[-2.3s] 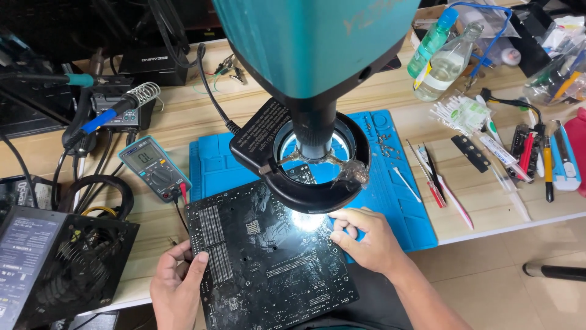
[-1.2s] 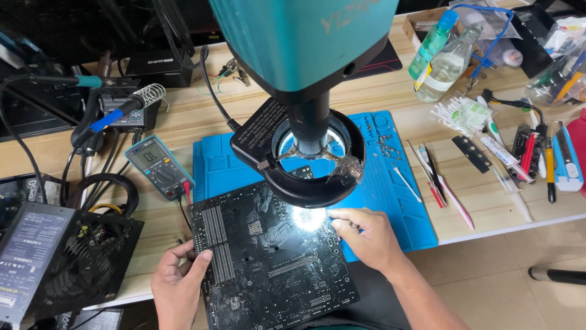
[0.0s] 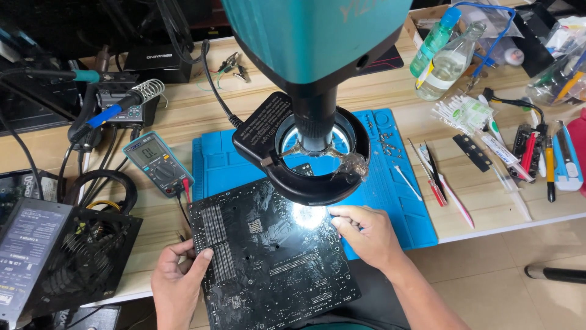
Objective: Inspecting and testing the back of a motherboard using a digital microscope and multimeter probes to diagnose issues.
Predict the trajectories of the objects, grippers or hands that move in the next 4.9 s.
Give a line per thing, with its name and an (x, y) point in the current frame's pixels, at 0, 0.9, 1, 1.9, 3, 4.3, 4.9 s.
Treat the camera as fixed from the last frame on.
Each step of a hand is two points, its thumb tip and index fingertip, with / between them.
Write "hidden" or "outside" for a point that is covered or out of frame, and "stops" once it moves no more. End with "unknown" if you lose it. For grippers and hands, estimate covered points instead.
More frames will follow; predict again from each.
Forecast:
black motherboard: (273, 253) (273, 253) (274, 253) (273, 248) (289, 243) stops
left hand: (208, 251)/(198, 243) (210, 251)/(198, 243) (211, 252)/(199, 243) (209, 246)/(199, 236) (224, 239)/(213, 231) stops
right hand: (336, 221)/(329, 215) (320, 249)/(308, 206) (321, 249)/(309, 207) (322, 237)/(316, 205) (345, 221)/(335, 202) stops

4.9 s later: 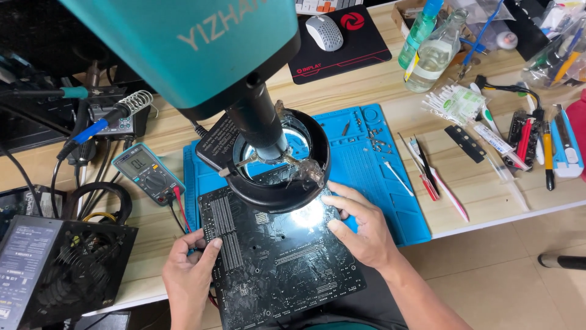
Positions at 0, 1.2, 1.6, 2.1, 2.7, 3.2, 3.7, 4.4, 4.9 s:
black motherboard: (278, 245) (278, 244) (279, 244) (278, 244) (284, 241) (290, 240) (298, 238) (291, 241) (289, 243)
left hand: (216, 240)/(205, 233) (217, 240)/(205, 233) (216, 240)/(205, 232) (215, 242)/(204, 231) (214, 244)/(204, 231) (213, 247)/(206, 232) (215, 246)/(208, 230) (234, 261)/(215, 233) outside/(304, 251)
right hand: (331, 222)/(322, 200) (330, 222)/(323, 200) (331, 225)/(324, 200) (332, 226)/(324, 199) (332, 220)/(323, 201) (331, 219)/(325, 204) (394, 263)/(382, 260) (361, 276)/(367, 238) (344, 323)/(348, 279)

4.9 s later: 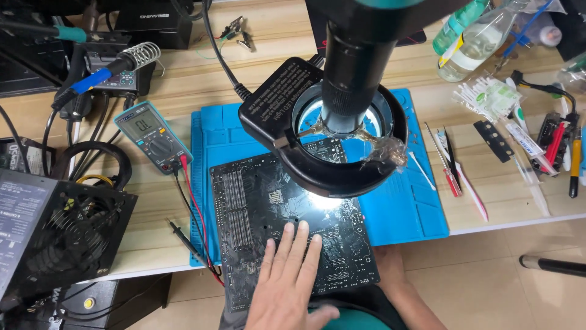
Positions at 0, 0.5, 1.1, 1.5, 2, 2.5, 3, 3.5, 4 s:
black motherboard: (291, 225) (290, 226) (290, 225) (292, 223) (300, 216) (292, 222) (290, 229) stops
red multimeter probe: hidden hidden hidden hidden hidden hidden outside (398, 305) (400, 298)
black multimeter probe: (186, 241) (186, 241) (186, 241) (186, 241) (186, 241) (186, 241) (186, 241) (155, 276) outside
left hand: (339, 318)/(319, 236) (325, 301)/(321, 234) (321, 295)/(319, 235) (333, 301)/(317, 237) outside (227, 273)/(214, 254) (181, 277)/(187, 249) (157, 290)/(164, 278) (144, 329)/outside
right hand: (344, 309)/(354, 266) (357, 275)/(362, 245) (363, 267)/(366, 239) (370, 263)/(371, 235) (348, 267)/(343, 238) (356, 303)/(351, 293) outside/(387, 313) (391, 320)/(390, 304) (388, 322)/(372, 306)

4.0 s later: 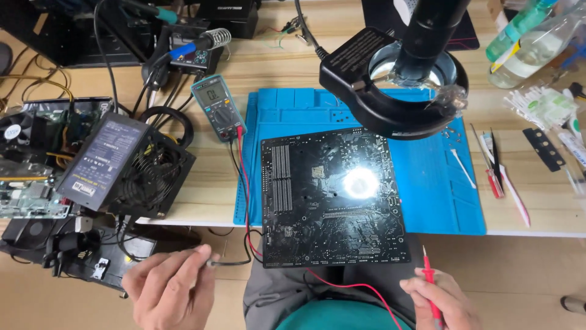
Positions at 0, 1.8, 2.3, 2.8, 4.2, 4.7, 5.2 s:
red multimeter probe: (430, 282) hidden (209, 283) (205, 241) (332, 176) (324, 177) (325, 180)
black multimeter probe: (203, 263) (371, 285) (465, 281) (476, 183) (432, 160) (433, 160) (436, 161)
right hand: (416, 303)/(401, 286) (388, 291)/(386, 299) (438, 325)/(423, 313) (472, 178)/(470, 167) (409, 151)/(412, 138) (409, 148)/(408, 140) (409, 147)/(405, 141)

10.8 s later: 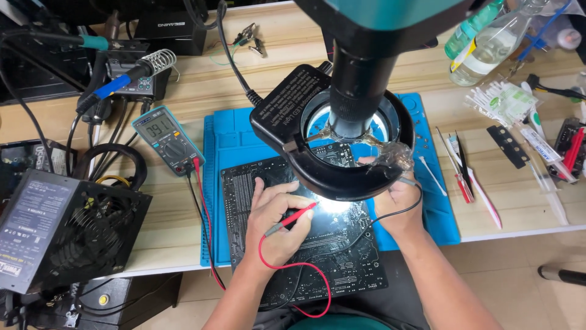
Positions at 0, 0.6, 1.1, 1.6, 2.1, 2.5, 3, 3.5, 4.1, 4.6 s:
left hand: (311, 212)/(310, 208) (319, 216)/(318, 209) (313, 209)/(309, 205) (307, 206)/(302, 200) stops

